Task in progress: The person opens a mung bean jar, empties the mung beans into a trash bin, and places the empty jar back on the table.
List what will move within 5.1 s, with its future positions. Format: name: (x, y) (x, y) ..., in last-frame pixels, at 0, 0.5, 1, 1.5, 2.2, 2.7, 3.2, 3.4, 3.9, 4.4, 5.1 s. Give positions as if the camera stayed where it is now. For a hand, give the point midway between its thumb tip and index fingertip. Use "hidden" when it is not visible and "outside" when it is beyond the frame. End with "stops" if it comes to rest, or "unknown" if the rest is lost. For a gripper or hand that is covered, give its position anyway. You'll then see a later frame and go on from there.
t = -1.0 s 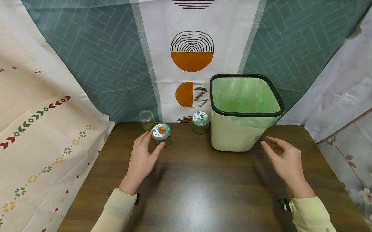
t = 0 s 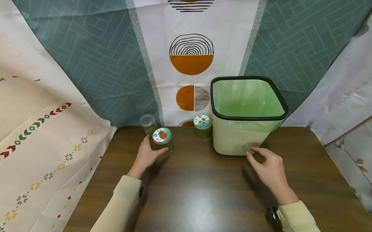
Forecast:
clear plastic mung bean jar: (163, 140) (163, 140) (164, 141) (167, 133) (185, 143) (199, 150) (202, 154) (203, 155) stops
jar lid with orange fruit label: (162, 135) (162, 135) (164, 136) (167, 128) (187, 137) (203, 147) (208, 150) (209, 151) (211, 153) (211, 153) (215, 153)
left hand: (156, 141) (160, 140) (164, 141) (168, 134) (186, 142) (198, 150) (202, 154) (201, 154) (202, 156) (203, 157) (207, 157)
right hand: (248, 151) (246, 153) (242, 152) (229, 147) (222, 143) (211, 142) (205, 150) (203, 154) (205, 154) (205, 155) (209, 154)

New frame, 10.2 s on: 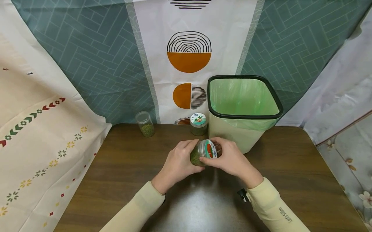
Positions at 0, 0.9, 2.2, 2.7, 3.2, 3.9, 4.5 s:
clear plastic mung bean jar: (201, 153) (203, 153) (199, 151) (193, 149) (190, 149) stops
jar lid with orange fruit label: (210, 150) (212, 150) (215, 146) (231, 149) (247, 162) (249, 166) (249, 166)
left hand: (200, 154) (201, 154) (197, 153) (190, 151) (187, 150) stops
right hand: (203, 151) (204, 149) (210, 144) (228, 149) (244, 159) (247, 164) (248, 165)

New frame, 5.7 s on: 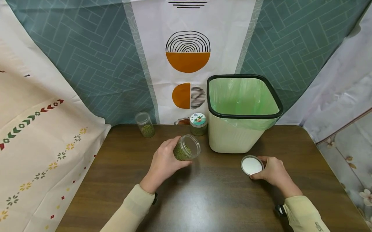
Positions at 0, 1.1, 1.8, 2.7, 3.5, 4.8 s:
clear plastic mung bean jar: (187, 148) (182, 141) (178, 128) (177, 118) (182, 96) (206, 75)
left hand: (184, 150) (181, 141) (178, 129) (178, 119) (181, 98) (201, 76)
right hand: (252, 169) (261, 148) (295, 96) (277, 95) (275, 99) (279, 102)

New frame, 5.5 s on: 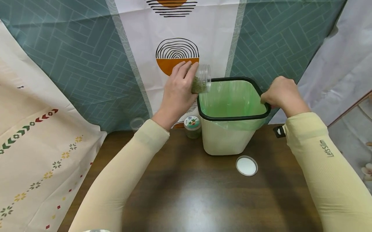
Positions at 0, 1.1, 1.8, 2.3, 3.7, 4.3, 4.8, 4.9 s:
clear plastic mung bean jar: (199, 79) (204, 73) (204, 72) (203, 71) (206, 72) stops
left hand: (195, 76) (198, 69) (196, 66) (196, 65) (197, 63) stops

